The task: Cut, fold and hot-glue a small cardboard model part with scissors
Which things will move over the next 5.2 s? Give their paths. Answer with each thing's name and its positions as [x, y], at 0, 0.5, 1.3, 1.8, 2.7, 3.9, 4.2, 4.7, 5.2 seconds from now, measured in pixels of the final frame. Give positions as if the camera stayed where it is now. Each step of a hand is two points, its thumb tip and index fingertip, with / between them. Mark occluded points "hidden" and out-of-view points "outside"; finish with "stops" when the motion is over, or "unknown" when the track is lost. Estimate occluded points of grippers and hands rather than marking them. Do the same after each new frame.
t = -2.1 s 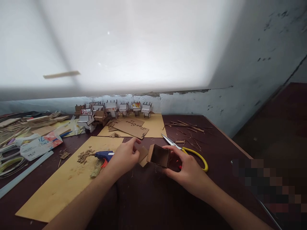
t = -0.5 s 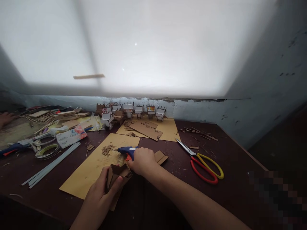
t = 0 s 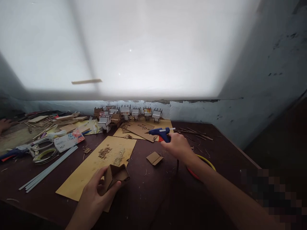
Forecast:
small open cardboard box: [117, 176] [166, 144] [156, 142] [161, 151] [171, 174] stops
blue hot glue gun: [163, 134] [206, 142] [191, 156] [191, 154] [186, 159] [202, 150] [199, 150] [197, 150] [195, 151]
left hand: [120, 178]/[114, 169] [162, 152]/[163, 139] [158, 150]/[151, 140] [162, 160]/[158, 148] [174, 155]/[173, 158] [173, 158]/[170, 163] stops
right hand: [162, 141]/[164, 141] [195, 147]/[198, 157] [186, 162]/[186, 171] [190, 159]/[191, 169] [186, 165]/[192, 180] [200, 153]/[204, 164] [196, 154]/[201, 167] [193, 154]/[198, 167] [192, 155]/[196, 169]

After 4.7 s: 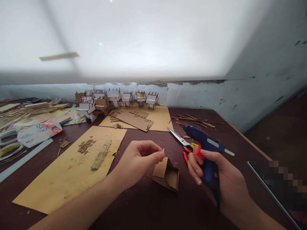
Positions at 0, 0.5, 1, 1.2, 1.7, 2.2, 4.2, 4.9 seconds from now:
small open cardboard box: [166, 174] [166, 174] [166, 174] [166, 174] [166, 174] [166, 174] [166, 174] [161, 150]
blue hot glue gun: [205, 144] [202, 144] [196, 147] [196, 149] [196, 150] [198, 150] [198, 147] [204, 147]
tiny bit of dried glue: [164, 150] [165, 153] [167, 156] [169, 160] hidden hidden hidden hidden
left hand: [168, 153]/[165, 159] [167, 154]/[165, 162] [168, 159]/[167, 163] [170, 165]/[170, 167] [170, 172]/[176, 174] [172, 173]/[175, 174] [145, 224]/[162, 182] [153, 161]/[155, 145]
right hand: [198, 148]/[204, 166] [195, 149]/[201, 167] [184, 152]/[180, 161] [177, 161]/[175, 161] [175, 165]/[180, 167] [175, 165]/[183, 167] [182, 156]/[186, 168] [191, 154]/[187, 158]

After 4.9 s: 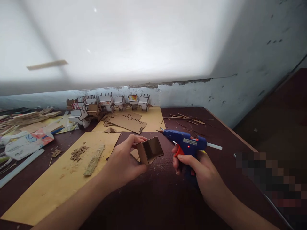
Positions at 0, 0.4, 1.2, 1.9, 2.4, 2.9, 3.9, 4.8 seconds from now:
blue hot glue gun: [188, 144] [188, 146] [187, 147] [186, 147] [185, 148] stops
left hand: [144, 162]/[144, 146] [145, 163]/[147, 142] [150, 161]/[146, 139] [150, 154]/[146, 140] [146, 158]/[147, 136] stops
right hand: [177, 151]/[174, 156] [179, 157]/[173, 161] [179, 156]/[174, 161] [179, 156]/[175, 164] [177, 157]/[175, 167] [176, 157]/[177, 168] [177, 156]/[179, 172] [176, 158]/[180, 173]

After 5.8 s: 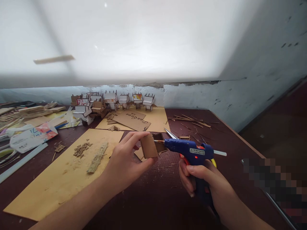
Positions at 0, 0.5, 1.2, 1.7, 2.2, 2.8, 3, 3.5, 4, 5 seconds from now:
small open cardboard box: [153, 145] [152, 144] [150, 142] [149, 140] [149, 140] [147, 138] stops
left hand: [151, 156]/[151, 135] [151, 155]/[151, 134] [148, 152]/[148, 132] [150, 149]/[146, 130] [149, 148]/[144, 129] [147, 146]/[141, 129] stops

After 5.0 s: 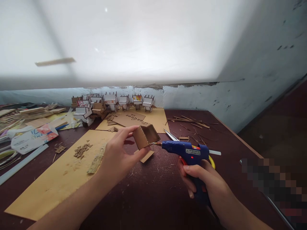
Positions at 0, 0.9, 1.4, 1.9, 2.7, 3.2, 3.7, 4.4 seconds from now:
small open cardboard box: [146, 137] [146, 137] [145, 137] [145, 137] [148, 140] [157, 151] stops
left hand: [145, 147]/[140, 128] [146, 146]/[140, 128] [146, 146]/[140, 128] [146, 146]/[141, 128] [148, 150]/[145, 131] [150, 161]/[155, 140] stops
right hand: [182, 163]/[186, 177] [179, 160]/[190, 180] [178, 162]/[179, 172] [179, 161]/[183, 174] [183, 159]/[181, 166] [184, 160]/[182, 171] [183, 159]/[195, 182] [182, 157]/[183, 171]

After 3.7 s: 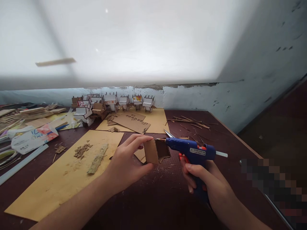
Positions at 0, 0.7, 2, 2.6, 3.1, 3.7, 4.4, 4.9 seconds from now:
small open cardboard box: [157, 151] [156, 151] [155, 150] [156, 151] [154, 150] [153, 148] [151, 146] [149, 144]
blue hot glue gun: [194, 153] [193, 153] [192, 153] [191, 154] [192, 153] [191, 152] [190, 153] [188, 154]
left hand: [150, 160]/[155, 140] [150, 160]/[155, 140] [148, 159]/[154, 139] [149, 160]/[155, 139] [149, 159]/[154, 139] [148, 157]/[152, 138] [147, 155]/[150, 136] [148, 152]/[148, 135]
right hand: [184, 159]/[195, 183] [182, 158]/[183, 171] [182, 158]/[191, 178] [181, 158]/[180, 165] [184, 158]/[188, 172] [184, 158]/[189, 173] [182, 159]/[183, 170] [180, 160]/[186, 173]

